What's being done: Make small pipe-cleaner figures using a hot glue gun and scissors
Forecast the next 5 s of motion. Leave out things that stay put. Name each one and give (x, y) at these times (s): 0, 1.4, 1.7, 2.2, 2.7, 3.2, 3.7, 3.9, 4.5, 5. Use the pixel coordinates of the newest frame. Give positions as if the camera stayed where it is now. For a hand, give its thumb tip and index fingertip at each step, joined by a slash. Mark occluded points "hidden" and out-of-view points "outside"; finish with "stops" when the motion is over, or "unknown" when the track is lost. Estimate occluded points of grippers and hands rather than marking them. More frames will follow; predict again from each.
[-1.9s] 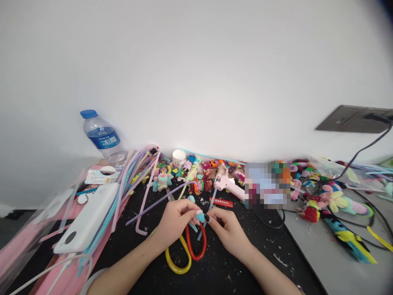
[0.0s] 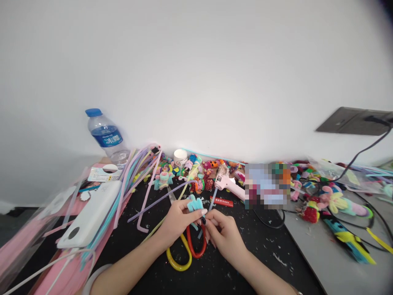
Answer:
scissors with red and yellow handles: (185, 237) (185, 237) (185, 237) (185, 237) (185, 237) (178, 231) (212, 215) (224, 210) (190, 218) (236, 215)
bunch of short turquoise pipe-cleaner pieces: (195, 205) (210, 210) (209, 210) (210, 207) (203, 203) (185, 180) (166, 168) (162, 165) (196, 171) (179, 169)
long pale yellow pipe cleaner: (172, 210) (172, 210) (172, 210) (172, 210) (172, 210) (175, 212) (180, 215) (214, 206) (194, 195) (174, 184)
left hand: (207, 211)/(200, 217) (212, 226)/(207, 229) (208, 220)/(208, 227) (204, 214)/(205, 218) (198, 203)/(197, 207) (184, 189)/(180, 193) (165, 175)/(160, 179) (162, 174)/(157, 178) (192, 176)/(188, 178) (178, 175)/(175, 177)
right hand: (205, 220)/(203, 228) (218, 207)/(223, 225) (214, 210)/(218, 227) (215, 210)/(219, 225) (218, 206)/(219, 217) (188, 247)/(182, 232) (220, 232)/(212, 209) (229, 222)/(222, 207) (206, 222)/(197, 214) (246, 226)/(236, 212)

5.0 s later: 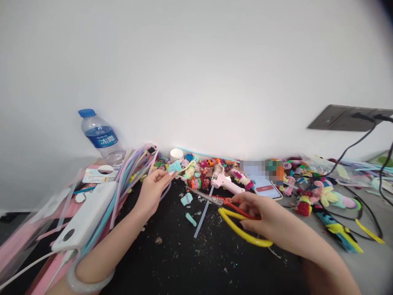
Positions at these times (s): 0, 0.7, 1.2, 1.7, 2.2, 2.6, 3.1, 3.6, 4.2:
scissors with red and yellow handles: (230, 210) (219, 215) (219, 218) (218, 219) (219, 213) (215, 218) stops
bunch of short turquoise pipe-cleaner pieces: (175, 167) (182, 181) (186, 191) (188, 192) (187, 187) (181, 183) (185, 190) (185, 193) (183, 188)
left hand: (174, 173)/(171, 176) (181, 189)/(178, 189) (184, 194)/(184, 195) (186, 196)/(188, 199) (183, 193)/(183, 194) (179, 188)/(174, 190) (182, 193)/(179, 193) (183, 196)/(181, 196) (185, 190)/(179, 192)
right hand: (241, 221)/(231, 207) (223, 211)/(219, 234) (217, 219)/(221, 240) (210, 214)/(220, 238) (215, 206)/(218, 229) (219, 216)/(214, 241) (218, 215)/(216, 240) (213, 214)/(215, 234) (214, 211)/(215, 234)

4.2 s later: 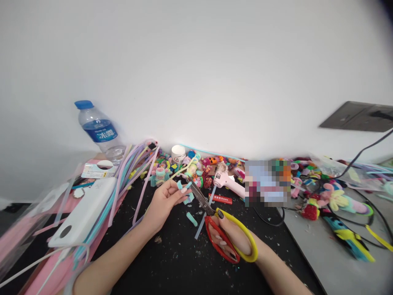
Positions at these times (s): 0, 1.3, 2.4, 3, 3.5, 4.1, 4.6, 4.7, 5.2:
scissors with red and yellow handles: (219, 220) (216, 221) (224, 207) (224, 207) (221, 212) (215, 223) stops
bunch of short turquoise pipe-cleaner pieces: (184, 187) (187, 189) (188, 210) hidden hidden hidden hidden hidden hidden
short turquoise pipe-cleaner piece: (192, 219) (192, 219) (192, 219) (192, 219) (185, 189) (180, 184) (182, 185) (181, 186) (186, 190)
left hand: (186, 189)/(180, 191) (184, 191)/(180, 192) (187, 204)/(183, 210) (188, 214)/(186, 214) (184, 191)/(181, 190) (182, 188)/(177, 190) (182, 189)/(178, 191) (183, 190)/(179, 191) (184, 195)/(183, 195)
right hand: (218, 213)/(218, 237) (213, 212)/(215, 240) (224, 200)/(222, 224) (224, 200)/(222, 224) (226, 209)/(220, 231) (221, 222)/(216, 245) (219, 223)/(218, 247) (220, 223)/(218, 247) (219, 220)/(216, 244)

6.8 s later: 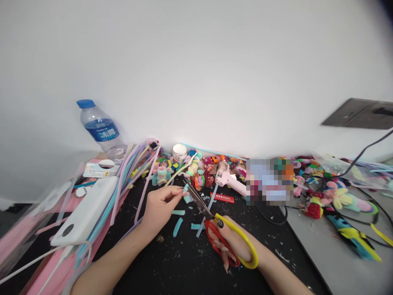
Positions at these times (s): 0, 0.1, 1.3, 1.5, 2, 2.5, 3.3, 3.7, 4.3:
scissors with red and yellow handles: (217, 222) (217, 223) (217, 224) (217, 224) (222, 222) (232, 214) stops
short turquoise pipe-cleaner piece: (185, 189) (186, 189) (188, 192) (187, 192) (189, 190) (195, 203) (194, 220) stops
small turquoise pipe-cleaner figure: (189, 198) (189, 198) (189, 198) (189, 198) (189, 198) (189, 198) (189, 198) (189, 196) (181, 188)
left hand: (184, 194)/(183, 196) (184, 193)/(183, 197) (183, 195)/(184, 200) (183, 195)/(184, 200) (186, 196)/(184, 199) (190, 205)/(192, 208) (183, 195)/(176, 204) (185, 199)/(186, 195) (171, 187)/(175, 185)
right hand: (214, 219)/(217, 243) (214, 218)/(217, 244) (209, 228)/(222, 249) (210, 225)/(223, 247) (216, 217)/(225, 241) (227, 210)/(230, 227) (231, 210)/(231, 225) (228, 209)/(229, 225) (228, 209)/(230, 225)

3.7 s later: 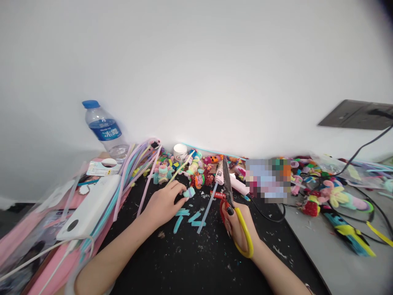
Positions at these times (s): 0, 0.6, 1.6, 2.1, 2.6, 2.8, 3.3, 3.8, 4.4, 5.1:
scissors with red and yellow handles: (233, 209) (233, 210) (232, 211) (231, 212) (248, 222) (264, 228) (232, 214) (234, 210) stops
long pale yellow pipe cleaner: (173, 177) (173, 177) (172, 178) (165, 180) (152, 201) (149, 205) (194, 191) (223, 213) (236, 212) (236, 217)
short turquoise pipe-cleaner piece: (182, 213) (182, 213) (182, 213) (182, 213) (182, 213) (182, 213) (182, 213) (182, 213) (182, 213) (192, 197)
small turquoise pipe-cleaner figure: (189, 193) (182, 186) stops
left hand: (185, 197)/(186, 193) (172, 185)/(175, 183) (170, 186)/(176, 180) (170, 176)/(171, 175) (157, 169)/(160, 170) (157, 171)/(161, 170) (177, 180)/(174, 183) (183, 184)/(183, 190) (183, 187)/(187, 191) (192, 192)/(190, 190)
right hand: (227, 205)/(228, 221) (227, 205)/(228, 221) (226, 208)/(227, 224) (222, 209)/(229, 216) (256, 225)/(247, 220) (274, 234)/(264, 228) (237, 218)/(234, 212) (215, 209)/(227, 222) (227, 200)/(217, 194) (218, 207)/(225, 210)

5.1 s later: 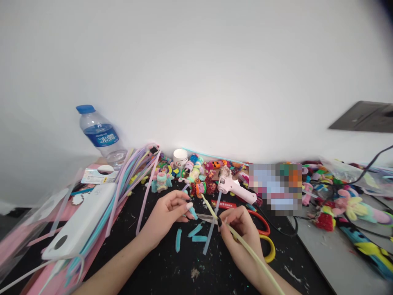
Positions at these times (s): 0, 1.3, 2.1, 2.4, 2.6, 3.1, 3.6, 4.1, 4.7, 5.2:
long pale yellow pipe cleaner: (244, 244) (247, 248) (256, 260) (249, 260) (243, 258) (240, 259) (268, 226) (212, 213) (233, 214) (273, 212)
short turquoise pipe-cleaner piece: (192, 211) (200, 220) (201, 221) (201, 223) (198, 218) (196, 215) (199, 223) (206, 252) (188, 213) (187, 210)
left hand: (192, 204)/(190, 201) (197, 214)/(196, 214) (201, 220)/(201, 209) (209, 229)/(211, 232) (205, 220)/(206, 227) (207, 221)/(206, 227) (212, 234)/(204, 242) (218, 276)/(202, 279) (196, 220)/(181, 230) (206, 237)/(205, 246)
right hand: (221, 222)/(229, 225) (217, 224)/(210, 217) (209, 228)/(207, 237) (208, 230)/(208, 240) (210, 230)/(207, 237) (210, 230)/(210, 242) (213, 226)/(217, 240) (202, 248)/(216, 263) (221, 218)/(223, 236) (214, 225)/(215, 240)

